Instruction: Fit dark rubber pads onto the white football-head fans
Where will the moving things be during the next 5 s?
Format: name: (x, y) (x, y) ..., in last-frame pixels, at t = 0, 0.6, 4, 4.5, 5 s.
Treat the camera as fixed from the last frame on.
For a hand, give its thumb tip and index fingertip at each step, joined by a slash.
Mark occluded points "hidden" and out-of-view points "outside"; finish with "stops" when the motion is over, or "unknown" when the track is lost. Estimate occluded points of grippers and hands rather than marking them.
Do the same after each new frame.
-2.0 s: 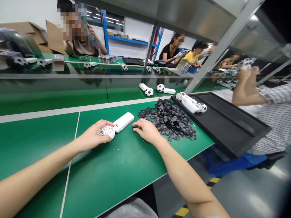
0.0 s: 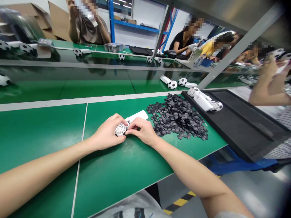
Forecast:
white football-head fan: (129, 123) (107, 82) (168, 78) stops
left hand: (124, 135)/(127, 126) (107, 91)/(105, 85) unknown
right hand: (126, 132)/(129, 131) (154, 116)/(157, 111) (149, 123)/(149, 120) (149, 120)/(147, 121) (151, 118)/(148, 118)

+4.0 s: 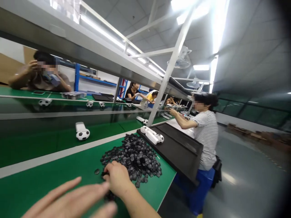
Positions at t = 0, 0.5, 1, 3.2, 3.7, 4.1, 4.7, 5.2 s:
white football-head fan: hidden hidden hidden hidden hidden (46, 201) (71, 191) (71, 191)
dark rubber pad: hidden hidden hidden (99, 169) (97, 170) (95, 172) (78, 198) (74, 199)
right hand: (104, 178)/(104, 174) (104, 174)/(102, 175) (105, 171)/(102, 171) (97, 173)/(99, 170) (93, 176)/(96, 172) (96, 173)/(94, 174) (78, 202)/(80, 199) (76, 201)/(84, 185)

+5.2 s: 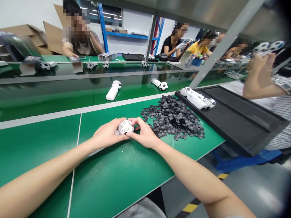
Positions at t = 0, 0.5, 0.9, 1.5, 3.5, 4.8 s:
dark rubber pad: (126, 133) (126, 133) (120, 136) (120, 136) hidden hidden
dark rubber pad: hidden (139, 121) (138, 124) (131, 132) hidden hidden
left hand: (130, 136)/(128, 120) (121, 134)/(125, 120) (116, 133)/(126, 119) (123, 139)/(127, 122) (126, 139)/(132, 129) unknown
right hand: (128, 135)/(131, 127) (141, 122)/(141, 122) (138, 124)/(139, 124) (133, 132)/(132, 132) (140, 127)/(141, 124) (141, 123)/(139, 123)

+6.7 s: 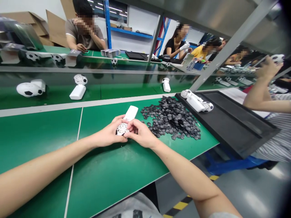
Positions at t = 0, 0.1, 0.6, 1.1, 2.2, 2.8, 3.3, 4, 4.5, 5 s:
white football-head fan: (126, 121) (127, 122) (128, 123) (125, 125) (127, 125) (126, 123) (59, 70) (80, 89) stops
white football-head fan: (31, 88) (31, 88) (31, 88) (31, 88) (31, 88) (31, 88) (31, 88) (101, 84) (117, 123) (122, 124)
left hand: (127, 139)/(130, 125) (126, 139)/(130, 125) (128, 139)/(129, 125) (121, 138)/(124, 123) (124, 135)/(125, 124) (124, 135)/(126, 124) (72, 89)/(61, 82) (100, 96)/(102, 86) (116, 138)/(124, 121) (126, 128)/(120, 115)
right hand: (124, 136)/(127, 131) (125, 133)/(128, 130) (142, 123)/(142, 122) (146, 120)/(142, 120) (126, 131)/(128, 130) (123, 131)/(128, 129) (149, 121)/(149, 118) (149, 124)/(148, 123) (144, 121)/(143, 121) (139, 121)/(138, 119)

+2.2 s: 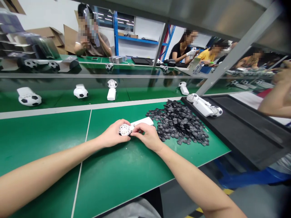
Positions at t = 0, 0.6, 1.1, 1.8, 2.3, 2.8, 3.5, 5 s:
white football-head fan: (133, 127) (132, 125) (76, 77) (92, 93) stops
white football-head fan: (80, 91) (80, 91) (80, 91) (106, 91) (122, 125) (126, 126) (130, 126) (129, 127)
dark rubber pad: hidden hidden hidden hidden (148, 123) (143, 122) (139, 128) (133, 131)
left hand: (129, 137)/(130, 126) (129, 137)/(131, 127) (84, 93)/(74, 87) (107, 99)/(110, 90) (121, 139)/(129, 124) (132, 131)/(125, 118) (133, 131)/(132, 114) (135, 134)/(134, 114)
right hand: (131, 133)/(134, 133) (129, 133)/(133, 132) (154, 124)/(154, 121) (154, 127)/(153, 126) (149, 124)/(148, 124) (144, 124)/(144, 122) (141, 128)/(140, 128) (136, 131)/(136, 132)

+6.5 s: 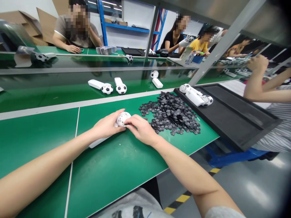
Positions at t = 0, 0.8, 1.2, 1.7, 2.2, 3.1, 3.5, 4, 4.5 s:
dark rubber pad: (125, 125) (125, 124) (125, 125) (125, 125) (121, 129) (120, 128) (120, 127) hidden hidden
dark rubber pad: hidden hidden hidden hidden (143, 126) (129, 128) (129, 126) hidden hidden
left hand: (126, 127)/(124, 109) (128, 127)/(125, 109) (128, 127)/(126, 110) (128, 127)/(126, 112) (116, 127)/(128, 115) (131, 133)/(130, 114) (133, 129)/(131, 118) (132, 134)/(129, 119) (126, 135)/(129, 120)
right hand: (127, 126)/(124, 126) (127, 125)/(128, 126) (126, 125)/(129, 125) (128, 125)/(132, 123) (143, 127)/(143, 126) (131, 127)/(128, 128) (129, 127)/(131, 122) (145, 117)/(146, 117) (146, 116)/(142, 116)

